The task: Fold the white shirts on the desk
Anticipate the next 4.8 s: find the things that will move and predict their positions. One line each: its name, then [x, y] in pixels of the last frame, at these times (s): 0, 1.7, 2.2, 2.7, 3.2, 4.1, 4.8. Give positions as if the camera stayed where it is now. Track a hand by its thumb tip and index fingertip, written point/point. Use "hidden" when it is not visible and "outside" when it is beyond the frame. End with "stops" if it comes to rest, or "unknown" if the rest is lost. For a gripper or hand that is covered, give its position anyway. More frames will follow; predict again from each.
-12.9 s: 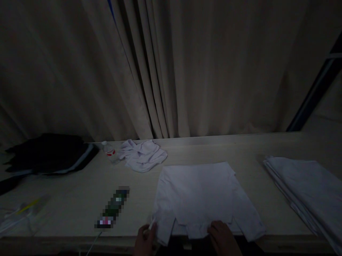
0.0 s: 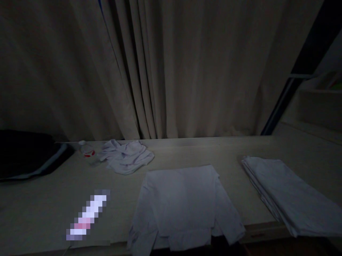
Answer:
white T-shirt: [185, 203] [185, 203] [185, 203] [185, 203] [185, 203] [189, 190] [189, 190]

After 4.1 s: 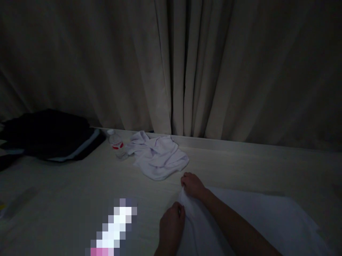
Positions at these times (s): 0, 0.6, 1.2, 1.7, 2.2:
white T-shirt: [248, 229] [252, 232] [251, 236] [247, 237] [247, 237]
left hand: [181, 206]/[183, 212] [175, 220]/[176, 223] unknown
right hand: [185, 184]/[183, 186] [185, 184]/[182, 181] [181, 199]/[178, 197] [199, 220]/[191, 208] outside/[339, 236]

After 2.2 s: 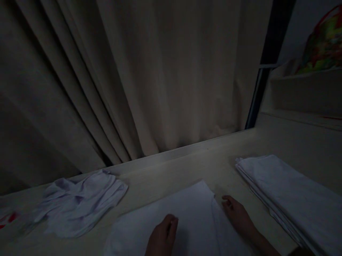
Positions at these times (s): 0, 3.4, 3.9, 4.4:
white T-shirt: [174, 229] [174, 229] outside outside

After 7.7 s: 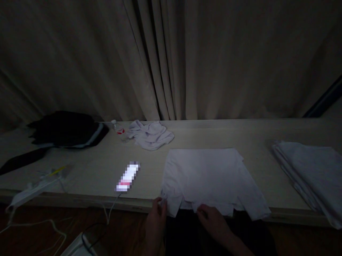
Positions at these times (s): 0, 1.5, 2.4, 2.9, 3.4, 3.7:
left hand: [165, 202]/[163, 200] [163, 199]/[164, 204] [157, 201]/[160, 206] [170, 212]/[170, 220] unknown
right hand: [199, 210]/[198, 215] [173, 172]/[171, 170] [171, 173]/[170, 167] stops

